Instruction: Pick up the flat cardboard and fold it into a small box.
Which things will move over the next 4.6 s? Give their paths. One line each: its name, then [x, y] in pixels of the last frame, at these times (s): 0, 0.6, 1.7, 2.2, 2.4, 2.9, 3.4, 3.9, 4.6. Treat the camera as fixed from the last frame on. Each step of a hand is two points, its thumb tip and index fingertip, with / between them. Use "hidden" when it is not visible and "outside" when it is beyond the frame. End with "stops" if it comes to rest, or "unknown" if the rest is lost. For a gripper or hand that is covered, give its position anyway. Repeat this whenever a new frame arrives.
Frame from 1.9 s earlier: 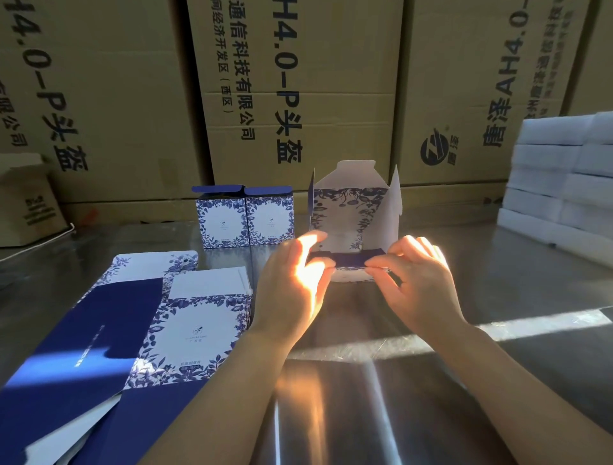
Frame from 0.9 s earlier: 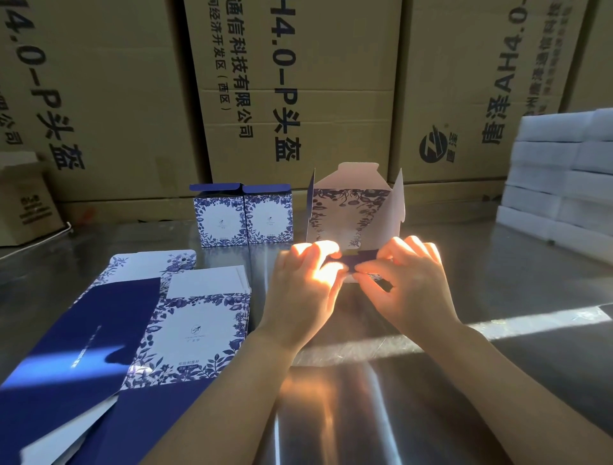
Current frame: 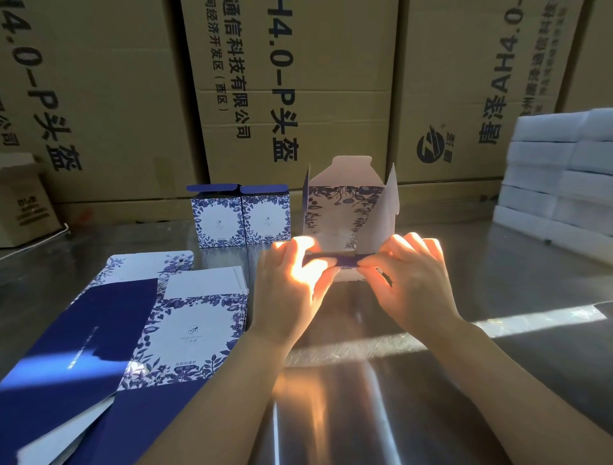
blue and white floral cardboard box: [349, 224] [350, 221] [354, 224] [350, 227] [347, 242] [337, 265] [333, 262] [336, 263] [335, 268]
left hand: [328, 265]/[320, 258] [318, 263]/[306, 245] [324, 267]/[320, 256] [329, 269]/[322, 274] [333, 269]/[319, 241] [320, 259]/[308, 233] [318, 250]/[301, 239] [321, 262]/[298, 279] [313, 250]/[292, 227]
right hand: [366, 263]/[366, 265] [374, 258]/[375, 257] [410, 230]/[388, 238] [396, 231]/[383, 238] [392, 236]/[378, 245] [374, 242]/[362, 239] [361, 254]/[360, 237] [358, 254]/[364, 243] [365, 255]/[373, 256]

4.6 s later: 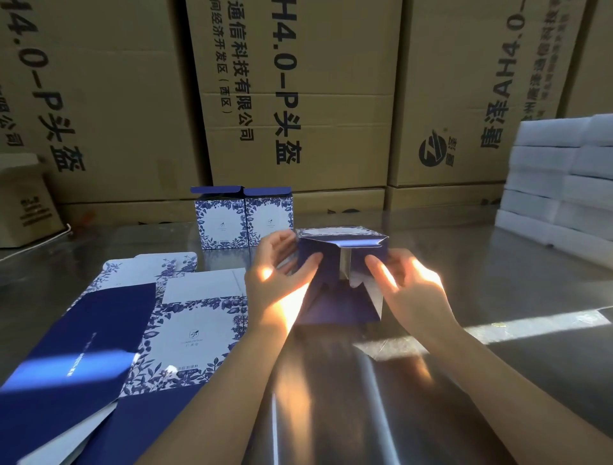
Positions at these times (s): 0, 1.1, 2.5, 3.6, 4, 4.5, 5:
left hand: [318, 253]/[297, 230] [301, 248]/[303, 267] [309, 250]/[300, 236] [302, 249]/[305, 241] [290, 244]/[294, 232] [294, 243]/[295, 233] [281, 236]/[281, 230]
right hand: [369, 259]/[377, 260] [387, 254]/[398, 280] [372, 265]/[403, 298] [367, 272]/[405, 305] [367, 274]/[399, 297] [373, 276]/[392, 291] [365, 278]/[393, 297]

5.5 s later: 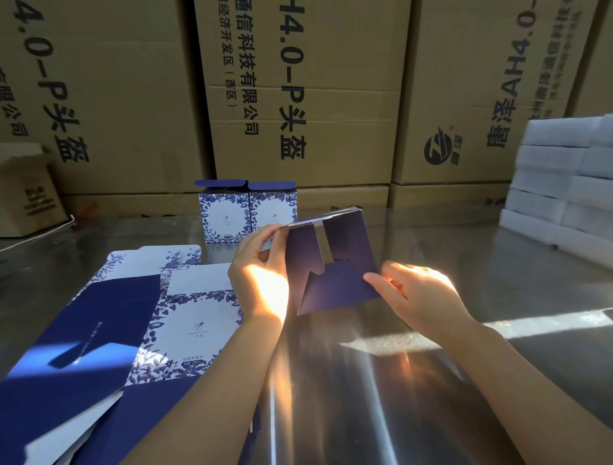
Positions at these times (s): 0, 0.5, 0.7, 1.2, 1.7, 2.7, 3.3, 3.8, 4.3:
blue and white floral cardboard box: [331, 260] [332, 255] [328, 253] [346, 222] [366, 216] stops
left hand: [278, 230]/[278, 226] [277, 228]/[277, 224] [271, 231]/[270, 224] [293, 225]/[287, 235] [340, 248]/[314, 237] [343, 266]/[345, 256] [338, 260]/[339, 258] [346, 265]/[354, 262] [345, 266]/[347, 258]
right hand: [368, 276]/[400, 294] [374, 268]/[397, 285] [371, 270]/[394, 283] [387, 263]/[393, 235] [372, 268]/[377, 235] [376, 264]/[366, 247] [376, 262]/[368, 247] [367, 265]/[363, 247] [366, 264]/[360, 252]

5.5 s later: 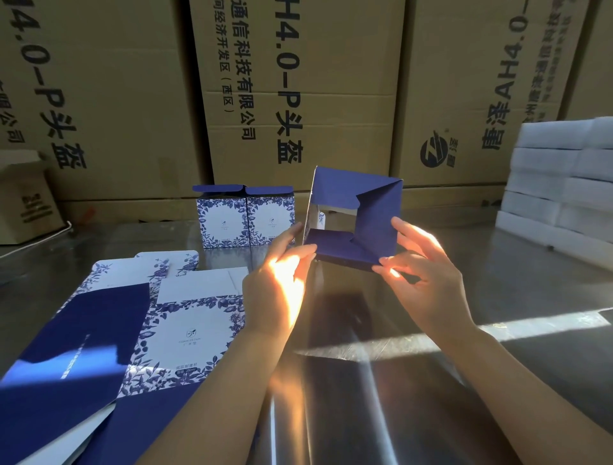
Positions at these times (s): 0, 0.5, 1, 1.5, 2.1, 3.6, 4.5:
blue and white floral cardboard box: [352, 219] [343, 231] [343, 238] [331, 246] [336, 257] [352, 264] [353, 260]
left hand: [310, 255]/[313, 248] [329, 255]/[296, 213] [327, 269]/[309, 243] [319, 271]/[326, 241] [341, 286]/[345, 261] [356, 291]/[337, 220] [331, 258]/[310, 215]
right hand: [378, 267]/[379, 263] [397, 244]/[415, 211] [395, 240]/[403, 218] [368, 259]/[373, 259] [360, 262]/[363, 268] [375, 258]/[379, 275] [415, 231]/[383, 231]

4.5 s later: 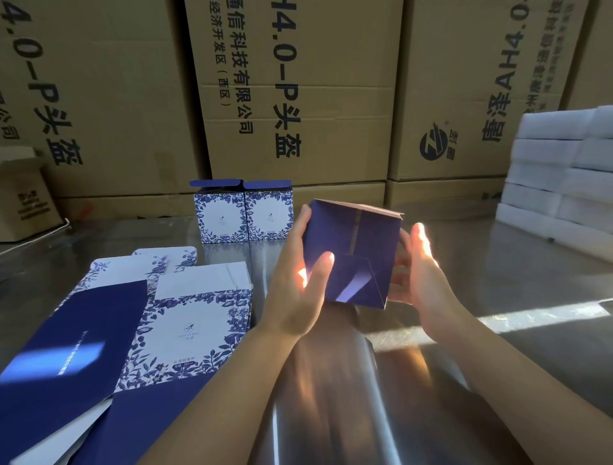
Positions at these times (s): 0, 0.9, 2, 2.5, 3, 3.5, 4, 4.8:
blue and white floral cardboard box: [351, 253] [344, 270] [340, 263] [345, 273] stops
left hand: [329, 251]/[308, 208] [317, 250]/[321, 224] [343, 264]/[339, 247] [341, 259]/[343, 256] [345, 257]/[349, 257] [344, 260]/[346, 260] [343, 257]/[348, 260] [343, 263]/[345, 251]
right hand: [414, 223]/[381, 223] [393, 248]/[376, 225] [366, 262]/[360, 247] [367, 263]/[359, 257] [356, 265]/[351, 260] [357, 261]/[350, 260] [354, 262]/[352, 260] [368, 266]/[367, 250]

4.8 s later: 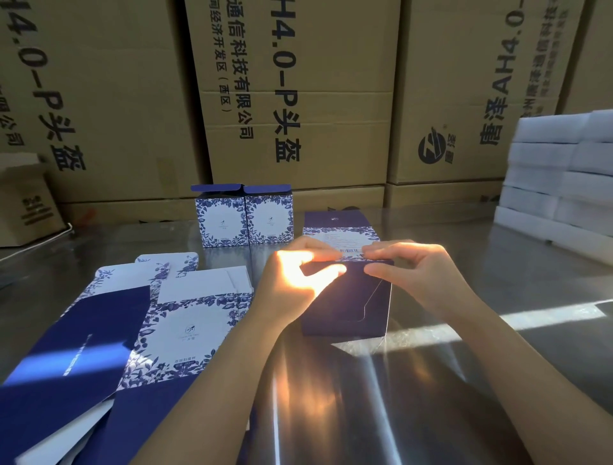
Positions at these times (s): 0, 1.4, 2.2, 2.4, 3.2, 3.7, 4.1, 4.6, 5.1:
blue and white floral cardboard box: [345, 273] [347, 269] [342, 263] [344, 263] [342, 264] [344, 264] [344, 264] [348, 264] [329, 247]
left hand: [341, 266]/[343, 254] [320, 260]/[325, 238] [337, 290]/[324, 238] [330, 291]/[322, 242] [328, 272]/[318, 244] [327, 270]/[319, 245] [310, 249]/[318, 238] [288, 239]/[311, 252] [304, 243]/[286, 239]
right hand: [365, 269]/[364, 253] [378, 262]/[376, 251] [351, 303]/[365, 243] [355, 297]/[367, 243] [348, 273]/[365, 244] [351, 271]/[367, 246] [377, 253]/[366, 242] [390, 236]/[361, 256] [379, 247]/[368, 249]

